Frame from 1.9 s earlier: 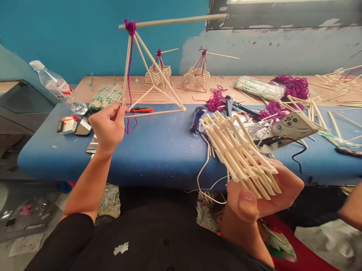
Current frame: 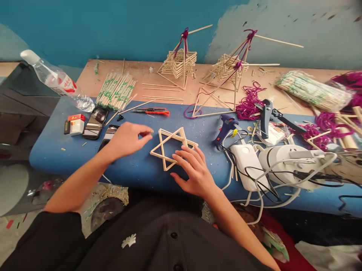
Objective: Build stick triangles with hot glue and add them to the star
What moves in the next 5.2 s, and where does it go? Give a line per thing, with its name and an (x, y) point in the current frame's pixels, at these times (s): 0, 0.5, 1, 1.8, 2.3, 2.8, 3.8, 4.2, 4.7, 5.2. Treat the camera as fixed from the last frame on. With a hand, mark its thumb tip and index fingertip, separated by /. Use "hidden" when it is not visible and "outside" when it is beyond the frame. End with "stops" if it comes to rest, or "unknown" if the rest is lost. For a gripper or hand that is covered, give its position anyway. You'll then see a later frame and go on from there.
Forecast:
wooden stick: (163, 98) (163, 98) (163, 98) (163, 98) (169, 94) (176, 90) (165, 91) (165, 96) (163, 103) (153, 114)
wooden stick: hidden hidden hidden hidden hidden (177, 90) (167, 91) (167, 97) (164, 105) (154, 117)
wooden stick: hidden hidden hidden hidden hidden (175, 90) (163, 92) (162, 98) (160, 105) (150, 117)
left hand: (151, 135)/(154, 133) (162, 98)/(165, 97) (163, 94)/(166, 92) (164, 102)/(166, 100) (175, 90)/(172, 86) (178, 98)/(178, 92) (163, 126)/(165, 117) (168, 140)/(169, 126) (168, 145)/(169, 131) (159, 149)/(160, 137)

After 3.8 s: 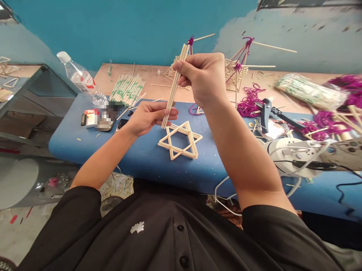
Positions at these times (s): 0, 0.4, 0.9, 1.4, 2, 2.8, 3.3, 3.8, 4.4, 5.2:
wooden stick: (175, 86) (174, 87) (172, 92) (164, 104) (148, 117) (156, 115) (192, 131) (187, 162) (184, 162) (183, 162)
wooden stick: (177, 86) (177, 89) (175, 95) (166, 105) (148, 121) (158, 120) (147, 123) (163, 130) stops
wooden stick: (174, 86) (174, 89) (172, 95) (163, 105) (146, 121) (155, 120) (146, 123) (154, 127) stops
left hand: (175, 111)/(175, 107) (180, 121)/(179, 113) (180, 125)/(179, 117) (172, 128)/(170, 123) (153, 132)/(153, 129) (161, 147)/(160, 139) (145, 143)/(148, 138) (161, 147)/(160, 144) (164, 143)/(159, 142) (163, 143)/(161, 143)
right hand: (171, 61)/(178, 76) (172, 62)/(177, 79) (166, 68)/(174, 84) (159, 82)/(165, 93) (141, 119)/(150, 121) (154, 114)/(158, 116) (196, 133)/(202, 135) (204, 165)/(211, 168) (197, 160)/(202, 161) (196, 160)/(200, 158)

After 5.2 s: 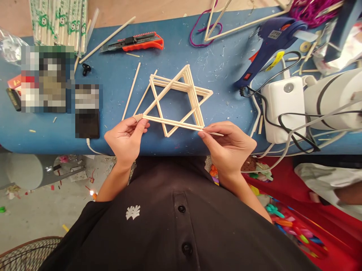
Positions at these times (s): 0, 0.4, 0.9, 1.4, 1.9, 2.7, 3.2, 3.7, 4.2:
wooden stick: (181, 126) (182, 125) (182, 124) (182, 124) (182, 123) (182, 124) (183, 124) (193, 151) (186, 160)
left hand: (146, 118)/(144, 117) (145, 117)/(144, 119) (145, 117)/(143, 122) (145, 116)/(143, 123) (145, 116)/(142, 124) (145, 117)/(142, 124) (144, 116)/(142, 122) (182, 150)/(193, 148) (189, 161)/(195, 167)
right hand: (198, 132)/(205, 131) (199, 132)/(203, 133) (203, 132)/(205, 131) (204, 132)/(206, 133) (206, 131)/(205, 135) (205, 133)/(204, 135) (206, 132)/(205, 135) (202, 152)/(203, 159) (197, 160)/(194, 169)

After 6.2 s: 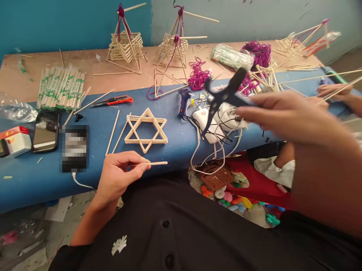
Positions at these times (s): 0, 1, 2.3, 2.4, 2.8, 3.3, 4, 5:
wooden stick: (144, 164) (144, 160) (149, 129) (149, 129) (149, 134) (150, 135) (150, 137) (160, 112)
blue-handled cutting pliers: hidden (193, 124) (165, 136) (164, 137) (164, 141) (163, 141) (163, 143) (172, 117)
left hand: (148, 164)/(148, 168) (150, 160)/(149, 164) (158, 127)/(151, 133) (158, 128)/(152, 134) (159, 134)/(151, 138) (160, 137)/(150, 140) (156, 138)/(150, 140) (159, 115)/(163, 118)

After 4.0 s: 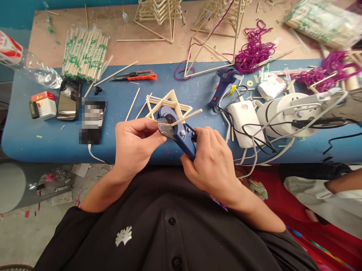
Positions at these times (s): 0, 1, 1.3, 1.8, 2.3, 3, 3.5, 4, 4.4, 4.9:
wooden stick: (169, 126) (190, 95) (196, 88) (202, 85) (120, 90) (130, 102) (121, 115) (119, 120) (130, 127) (132, 121)
wooden stick: (143, 107) (143, 107) (143, 107) (143, 107) (143, 107) (145, 101) (147, 97) (119, 112) (127, 110) (129, 109)
blue-handled cutting pliers: (181, 134) (203, 105) (208, 100) (212, 100) (255, 94) (223, 107) (179, 50) (113, 76) (126, 71) (130, 73)
left hand: (177, 129)/(168, 130) (187, 99)/(191, 103) (194, 91)/(198, 97) (198, 89)/(201, 94) (129, 88)/(131, 92) (126, 121)/(129, 115) (155, 127)/(151, 123) (120, 127)/(132, 124) (133, 130)/(143, 125) (136, 130)/(145, 131)
right hand: (186, 151)/(187, 136) (195, 127)/(199, 128) (199, 123)/(204, 126) (200, 120)/(207, 126) (217, 116)/(220, 137) (195, 130)/(198, 138) (143, 101)/(150, 97) (119, 118)/(129, 124) (119, 118)/(131, 121) (125, 119)/(134, 122)

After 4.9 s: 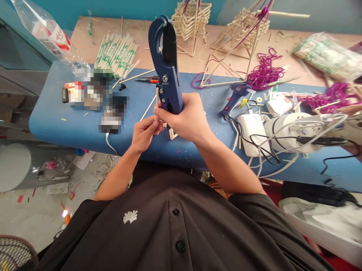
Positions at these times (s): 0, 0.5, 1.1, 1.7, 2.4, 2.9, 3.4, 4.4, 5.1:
wooden stick: (157, 113) (169, 114) (170, 120) (172, 98) (180, 108) (181, 107) (193, 106) (151, 95) (176, 119)
wooden stick: (158, 102) (181, 96) (183, 102) (185, 85) (194, 98) (193, 100) (210, 98) (152, 94) (177, 119)
wooden stick: (148, 109) (148, 109) (148, 109) (148, 109) (148, 109) (148, 109) (148, 109) hidden (189, 97)
blue-handled cutting pliers: (168, 72) (223, 62) (236, 67) (230, 98) (209, 108) (207, 112) (221, 108) (241, 102) (238, 71)
left hand: (160, 121)/(163, 125) (166, 120)/(170, 124) (173, 116)/(176, 119) (171, 106)/(169, 110) (173, 112)/(177, 118) (174, 116)/(178, 118) (187, 111)/(189, 111) (146, 108)/(146, 108) (183, 123)/(179, 125)
right hand: (154, 109)/(160, 113) (170, 93)/(180, 102) (181, 90)/(189, 101) (209, 126)/(205, 121) (201, 136)/(199, 130) (199, 138)/(202, 132) (204, 131)/(215, 132) (206, 123)/(211, 127) (180, 101)/(188, 105)

